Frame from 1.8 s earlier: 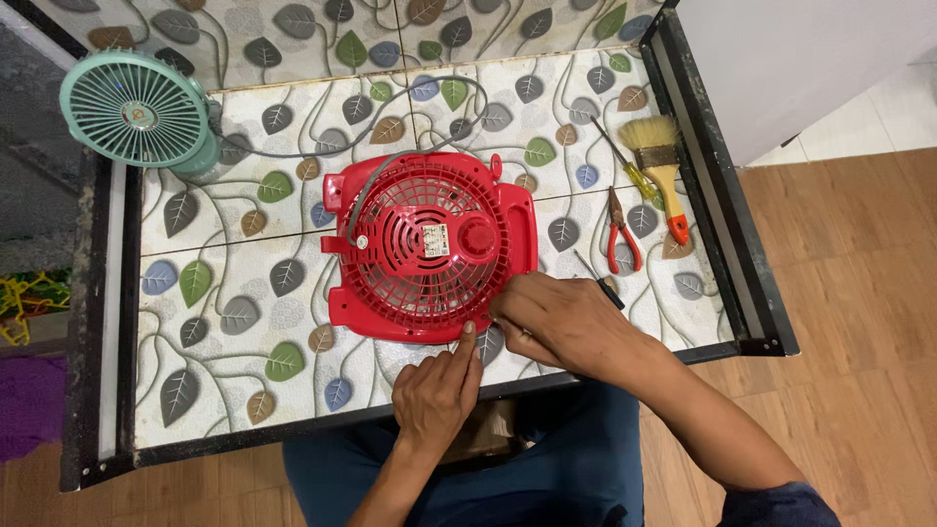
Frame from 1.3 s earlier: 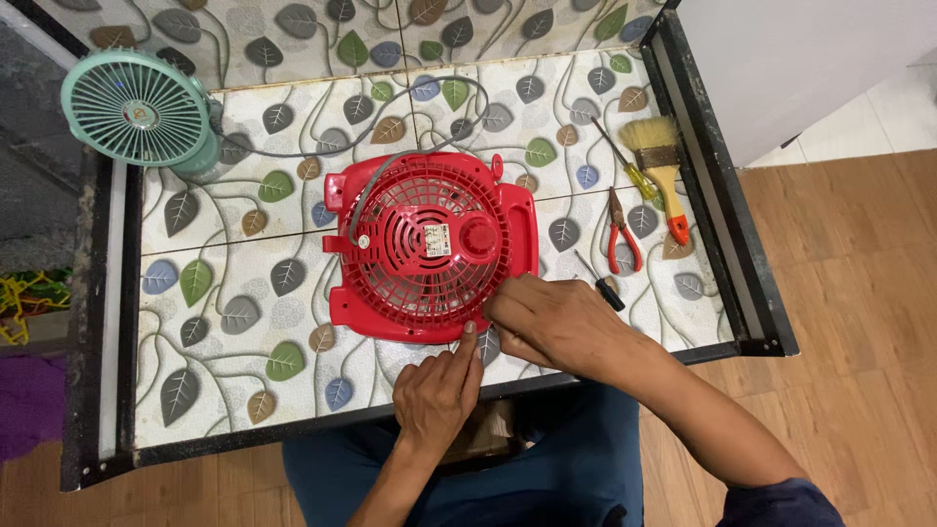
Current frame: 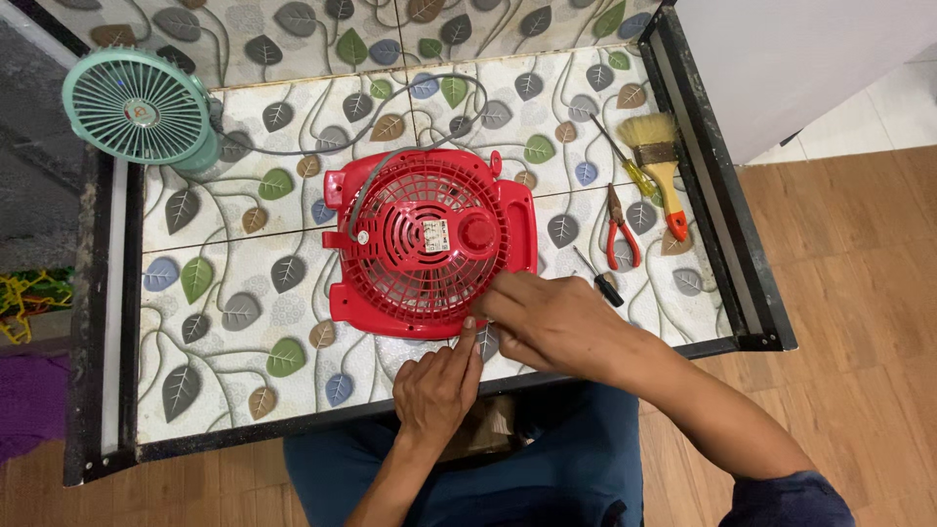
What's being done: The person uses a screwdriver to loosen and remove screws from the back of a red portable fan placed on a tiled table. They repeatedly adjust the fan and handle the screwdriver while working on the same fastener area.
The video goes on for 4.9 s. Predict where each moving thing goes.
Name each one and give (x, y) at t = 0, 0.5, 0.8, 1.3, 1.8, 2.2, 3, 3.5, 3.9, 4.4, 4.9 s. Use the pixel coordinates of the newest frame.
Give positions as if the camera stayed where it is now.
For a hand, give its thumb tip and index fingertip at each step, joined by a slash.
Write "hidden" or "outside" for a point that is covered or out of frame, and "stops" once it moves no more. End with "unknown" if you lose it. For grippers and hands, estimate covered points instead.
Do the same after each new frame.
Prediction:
right hand: (502, 332)/(488, 311) (508, 323)/(503, 303) (503, 328)/(497, 308) (493, 340)/(476, 313) (495, 321)/(486, 296) (496, 320)/(489, 289) (493, 316)/(489, 292) (496, 323)/(486, 294) (496, 319)/(487, 296) (495, 317)/(482, 286) (484, 319)/(489, 285)

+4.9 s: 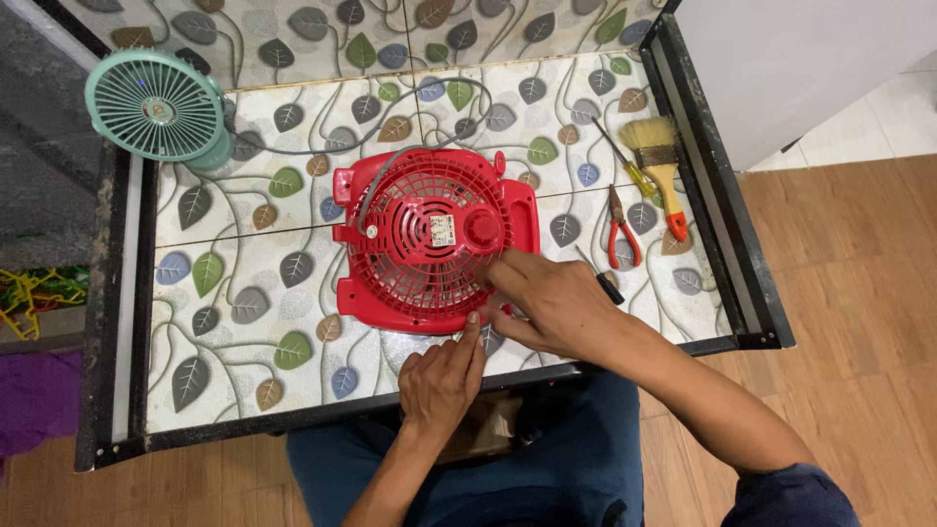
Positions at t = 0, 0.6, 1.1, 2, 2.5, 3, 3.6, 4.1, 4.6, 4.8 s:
clear and yellow tester screwdriver: hidden (510, 295) (573, 269) (634, 263) (635, 266) (634, 261) (609, 278) (566, 278) stops
left hand: (477, 343)/(473, 313) (477, 344)/(472, 311) (477, 340)/(472, 308) (540, 326)/(537, 312) (584, 273)/(579, 268) (574, 265)/(571, 250) (515, 362)/(518, 344) (410, 346)/(395, 331) (391, 296)/(305, 264) (403, 303)/(332, 259)
right hand: (488, 314)/(494, 281) (499, 298)/(492, 272) (570, 267)/(581, 248) (671, 248)/(676, 249) (676, 249)/(679, 250) (679, 248)/(683, 248) (637, 296)/(640, 284) (572, 316)/(577, 300) (600, 291)/(611, 280) (600, 283)/(618, 269)

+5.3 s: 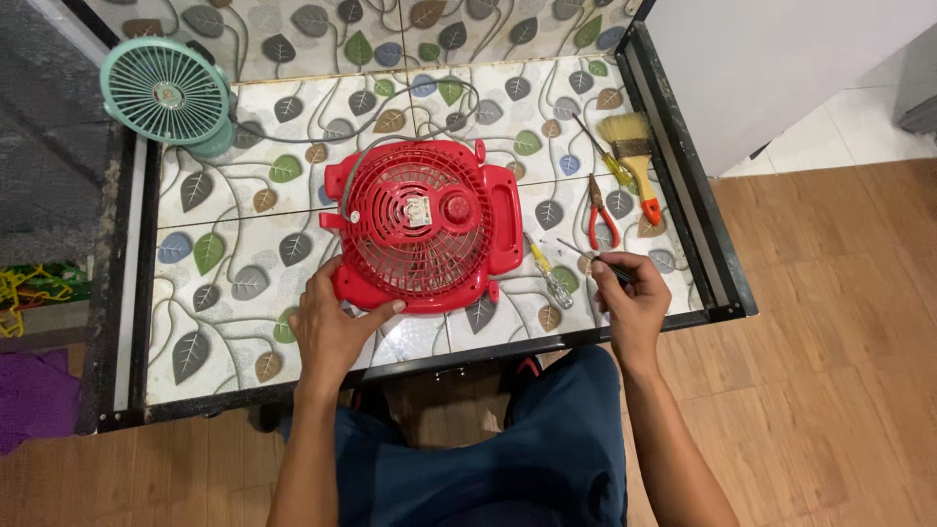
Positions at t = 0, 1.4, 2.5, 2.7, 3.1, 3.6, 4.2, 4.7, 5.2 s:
red portable fan: (420, 225) (382, 226) (381, 225) (379, 224) (378, 223) (375, 222) (374, 222) (377, 222) (383, 225)
small black-handled screwdriver: (606, 265) (413, 314) hidden hidden hidden hidden hidden hidden hidden
left hand: (404, 309)/(339, 262) (396, 317)/(327, 284) stops
right hand: (598, 265)/(603, 258) (414, 323)/(417, 303) (420, 325)/(391, 300) (405, 324)/(404, 295) (413, 321)/(397, 293) (406, 315)/(396, 292) (392, 311)/(402, 299) (414, 335)/(397, 302) (403, 323)/(397, 306)

